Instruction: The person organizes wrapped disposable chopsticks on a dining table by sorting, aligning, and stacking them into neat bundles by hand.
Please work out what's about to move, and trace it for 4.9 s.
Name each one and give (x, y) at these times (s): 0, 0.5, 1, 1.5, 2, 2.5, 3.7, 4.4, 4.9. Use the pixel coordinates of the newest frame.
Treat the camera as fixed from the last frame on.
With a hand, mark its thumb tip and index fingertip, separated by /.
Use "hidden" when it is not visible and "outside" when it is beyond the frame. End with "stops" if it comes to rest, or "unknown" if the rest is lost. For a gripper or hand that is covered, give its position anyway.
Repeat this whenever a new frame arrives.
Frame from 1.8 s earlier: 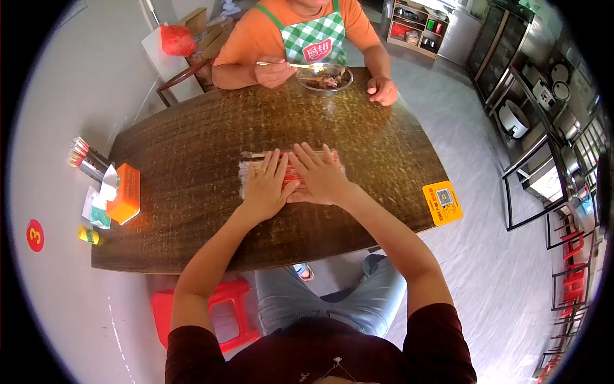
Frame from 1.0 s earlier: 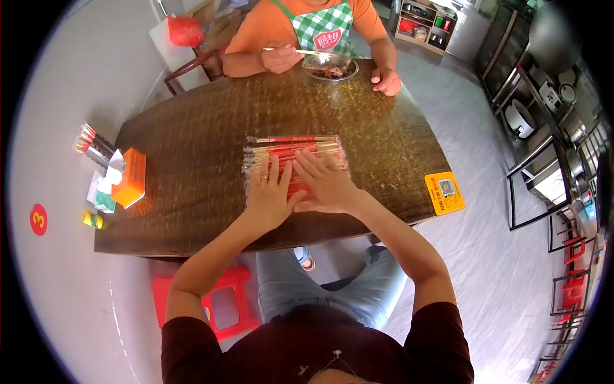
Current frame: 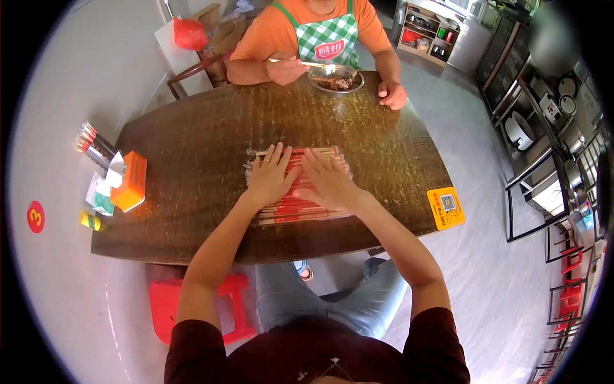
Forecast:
left hand: (296, 170)/(286, 148) (284, 159)/(280, 150) (277, 152)/(275, 151) (272, 146)/(270, 144) (269, 143)/(267, 136) (281, 157)/(276, 154) (284, 162)/(281, 158) (286, 167)/(283, 164) (282, 160)/(278, 159)
right hand: (295, 195)/(306, 157) (299, 182)/(308, 152) stops

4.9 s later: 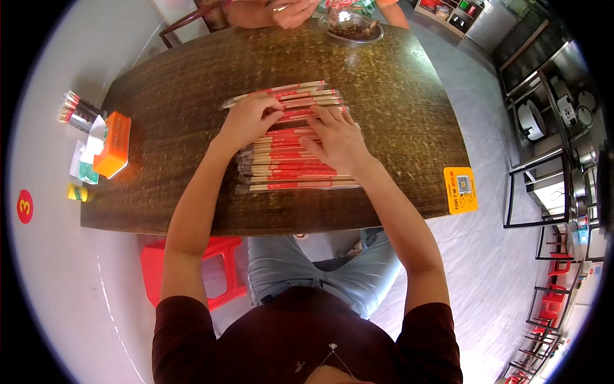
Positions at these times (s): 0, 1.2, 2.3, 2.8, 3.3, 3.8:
left hand: (280, 114)/(276, 112) (283, 113)/(276, 111) (292, 124)/(284, 120) (289, 121)/(284, 118) stops
right hand: (303, 140)/(312, 118) (305, 142)/(312, 120) (307, 139)/(310, 128) (307, 139)/(310, 127) (307, 138)/(314, 131) (308, 138)/(313, 134)

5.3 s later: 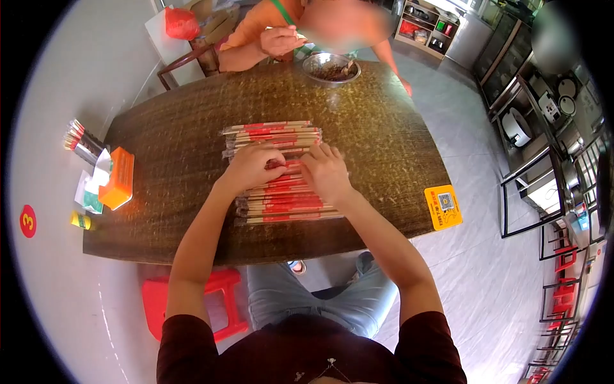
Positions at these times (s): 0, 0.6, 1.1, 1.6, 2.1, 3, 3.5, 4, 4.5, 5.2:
bunch of wrapped disposable chopsticks: (284, 174) (284, 172) (284, 171) (285, 171) (285, 171) (283, 170) (283, 166) (279, 151) stops
left hand: (283, 170)/(279, 165) (277, 156)/(274, 154) (282, 164)/(280, 160) (278, 159)/(276, 155) (286, 173)/(280, 167) (282, 165)/(275, 158) (284, 164)/(272, 129) (277, 153)/(256, 122) (266, 151)/(244, 122) (270, 148)/(261, 126)
right hand: (305, 166)/(305, 162) (303, 165)/(307, 164) (304, 166)/(307, 163) (300, 171)/(305, 169) (307, 164)/(312, 161) (312, 159)/(311, 155) (328, 152)/(337, 140) (322, 151)/(328, 130) (326, 153)/(328, 138) (298, 182)/(302, 172)

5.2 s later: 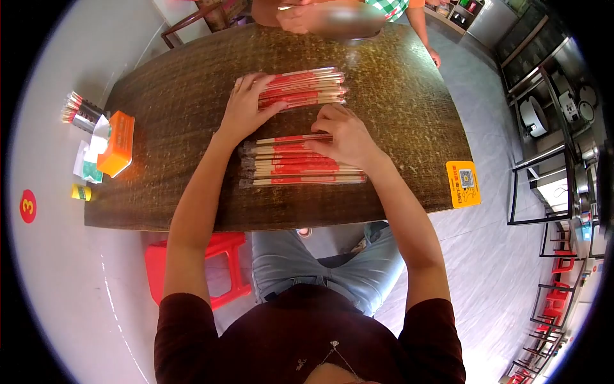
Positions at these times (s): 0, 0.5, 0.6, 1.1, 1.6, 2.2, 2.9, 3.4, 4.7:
left hand: (282, 103)/(272, 79) (301, 127)/(297, 118) (300, 125)/(297, 117) (298, 114)/(294, 111) (297, 121)/(290, 113) (280, 98)/(278, 92) (276, 97)/(275, 89) (302, 130)/(291, 122) (291, 114)/(271, 79)
right hand: (312, 141)/(318, 130) (323, 125)/(328, 117) (323, 126)/(327, 116) (329, 116)/(332, 104) (326, 124)/(331, 119) (324, 129)/(329, 122) (318, 137)/(325, 123) (321, 128)/(326, 121) (303, 165)/(303, 145)

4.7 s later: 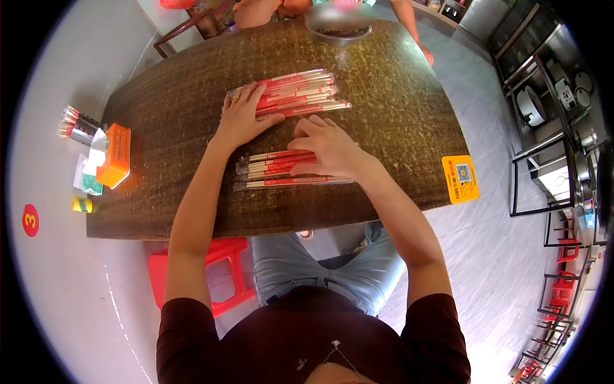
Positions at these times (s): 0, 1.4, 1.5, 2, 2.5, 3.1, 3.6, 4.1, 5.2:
bunch of wrapped disposable chopsticks: (290, 98) (283, 109) (283, 109) (284, 108) (284, 109) (288, 109) (283, 103) (285, 98) (285, 105)
right hand: (295, 169)/(295, 149) (299, 155)/(307, 142) (299, 153)/(306, 142) (299, 148)/(304, 142) (298, 145)/(299, 133) (322, 119)/(341, 84) (301, 118)/(327, 73) (296, 103)/(311, 70) (295, 121)/(320, 101)

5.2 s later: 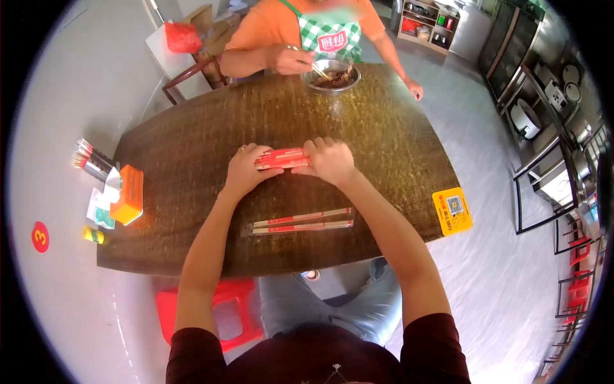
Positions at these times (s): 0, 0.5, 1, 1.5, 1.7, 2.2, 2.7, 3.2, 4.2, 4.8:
bunch of wrapped disposable chopsticks: (285, 158) (286, 157) (284, 159) (283, 160) (283, 159) (281, 164) (283, 165) (288, 167) (293, 155) (269, 150)
left hand: (280, 171)/(268, 152) (281, 169)/(269, 150) (283, 172)/(270, 150) (281, 174)/(269, 147) (282, 175)/(269, 143) (304, 244)/(302, 206) (303, 221)/(301, 216) (292, 182)/(290, 167) (288, 169)/(287, 164) (286, 178)/(275, 145)
right hand: (294, 173)/(315, 153) (298, 168)/(315, 148) (296, 169)/(313, 150) (295, 169)/(301, 136) (295, 169)/(302, 136) (293, 173)/(302, 135) (295, 175)/(304, 142) (302, 181)/(304, 148) (319, 177)/(321, 157) (270, 198)/(264, 165)

